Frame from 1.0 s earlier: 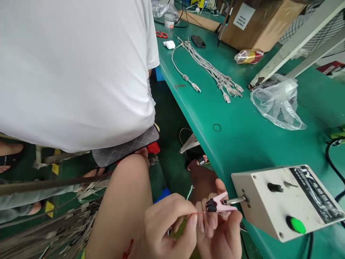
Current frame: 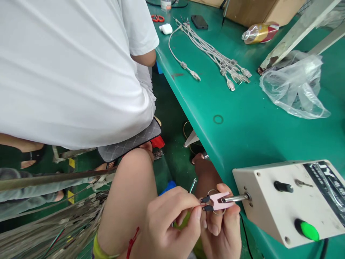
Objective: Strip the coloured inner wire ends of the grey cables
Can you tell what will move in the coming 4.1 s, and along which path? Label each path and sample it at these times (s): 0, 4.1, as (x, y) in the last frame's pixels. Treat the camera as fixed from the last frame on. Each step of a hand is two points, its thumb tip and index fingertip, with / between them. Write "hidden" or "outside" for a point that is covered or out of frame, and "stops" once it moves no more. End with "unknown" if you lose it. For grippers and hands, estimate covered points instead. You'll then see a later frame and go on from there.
grey cable with coloured wire ends: (190, 200) (79, 195)
left hand: (192, 203)/(198, 216) (182, 218)/(185, 220)
right hand: (232, 202)/(218, 187) (187, 225)/(191, 215)

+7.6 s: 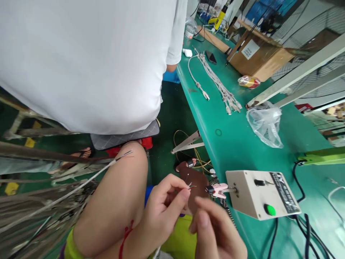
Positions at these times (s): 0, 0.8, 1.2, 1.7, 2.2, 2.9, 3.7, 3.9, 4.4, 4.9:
grey cable with coloured wire ends: (187, 188) (188, 193) (190, 191) (194, 193) (189, 199) (204, 210) (192, 192) (194, 193) (190, 196) (198, 203)
left hand: (189, 188)/(186, 198) (193, 194)/(192, 200) (192, 191)/(194, 194) (195, 193)/(198, 198) (191, 199)/(194, 201) (203, 215)/(205, 222) (195, 192)/(197, 195) (196, 193)/(199, 197) (192, 196)/(195, 198) (195, 206)/(201, 205)
right hand: (195, 206)/(193, 197) (213, 198)/(193, 203) (229, 189)/(217, 178) (232, 194)/(215, 179) (211, 214)/(203, 207) (205, 206)/(200, 209) (233, 186)/(218, 179) (234, 189)/(215, 178) (214, 206)/(204, 205) (203, 206)/(195, 210)

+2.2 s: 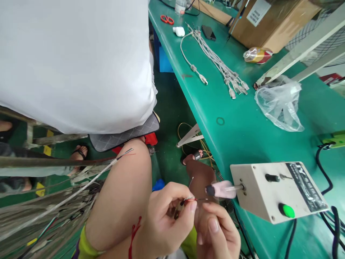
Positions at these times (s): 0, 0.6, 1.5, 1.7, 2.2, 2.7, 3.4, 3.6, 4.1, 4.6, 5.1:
grey cable with coloured wire ends: (187, 201) (204, 213) (191, 192) (193, 193) (188, 197) (196, 205) (188, 203) (191, 196) (199, 192) stops
left hand: (190, 200)/(191, 205) (202, 221)/(203, 230) (195, 191)/(196, 196) (196, 192)/(198, 198) (190, 197)/(193, 200) (192, 210)/(199, 210) (189, 199)/(192, 208) (189, 194)/(191, 202) (193, 190)/(201, 201) (195, 192)/(201, 199) (194, 193)/(198, 197)
right hand: (212, 218)/(204, 208) (206, 208)/(201, 209) (238, 186)/(219, 177) (239, 189)/(217, 176) (216, 207)/(204, 206) (202, 208)/(195, 212) (237, 193)/(217, 171) (236, 190)/(218, 176) (239, 188)/(219, 180) (239, 190)/(216, 180) (237, 186)/(216, 181)

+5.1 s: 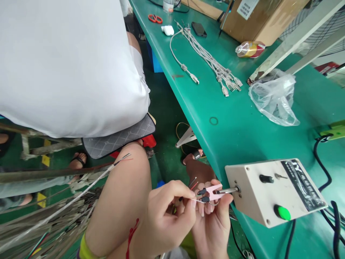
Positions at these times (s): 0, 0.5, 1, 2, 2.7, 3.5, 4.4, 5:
grey cable with coloured wire ends: (192, 199) (194, 199) (193, 200) (185, 213) (186, 210) (188, 198) (189, 201) (185, 201)
left hand: (188, 198)/(191, 203) (190, 198)/(193, 205) (191, 200)/(197, 205) (185, 228)/(189, 226) (184, 226)/(187, 226) (188, 197)/(191, 198) (189, 198)/(196, 202) (185, 201)/(188, 202)
right hand: (231, 190)/(210, 185) (231, 191)/(210, 186) (228, 198)/(207, 181) (191, 212)/(186, 211) (194, 206)/(187, 216) (228, 187)/(214, 182) (222, 196)/(206, 187) (224, 199)/(211, 178)

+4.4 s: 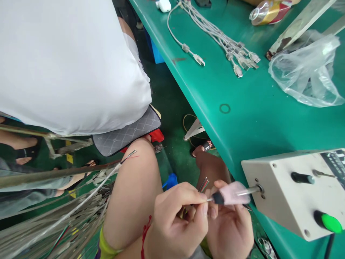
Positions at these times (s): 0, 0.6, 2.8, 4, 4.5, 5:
grey cable with coloured wire ends: (201, 200) (197, 199) (110, 198) stops
grey cable with coloured wire ends: hidden hidden (196, 217) (206, 239) (204, 254) (204, 217)
left hand: (200, 199)/(208, 206) (195, 202)/(199, 205) (206, 225)/(199, 222) (206, 234)/outside (213, 247)/outside (203, 216)/(202, 228)
right hand: (238, 194)/(219, 184) (242, 201)/(224, 176) unknown

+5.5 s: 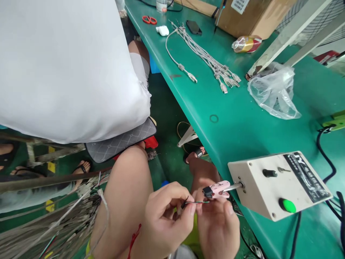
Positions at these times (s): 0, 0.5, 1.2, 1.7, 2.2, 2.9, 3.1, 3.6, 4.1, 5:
grey cable with coloured wire ends: (188, 203) (187, 194) (190, 197) (183, 202) (196, 227) (189, 211) (184, 204) (184, 196) (190, 195) (181, 201)
left hand: (189, 198)/(192, 208) (189, 192)/(190, 199) (193, 197)/(192, 202) (188, 199)/(189, 205) (204, 228)/(204, 235) (195, 214)/(195, 220) (191, 204)/(191, 211) (189, 199)/(190, 204) (192, 197)/(197, 201) (186, 201)/(187, 204)
right hand: (228, 199)/(204, 187) (237, 184)/(220, 184) (239, 194)/(212, 177) (203, 207)/(198, 209) (207, 215)/(203, 216) (213, 201)/(198, 204) (233, 195)/(212, 174) (237, 191)/(217, 178) (235, 186)/(219, 180) (204, 213)/(196, 213)

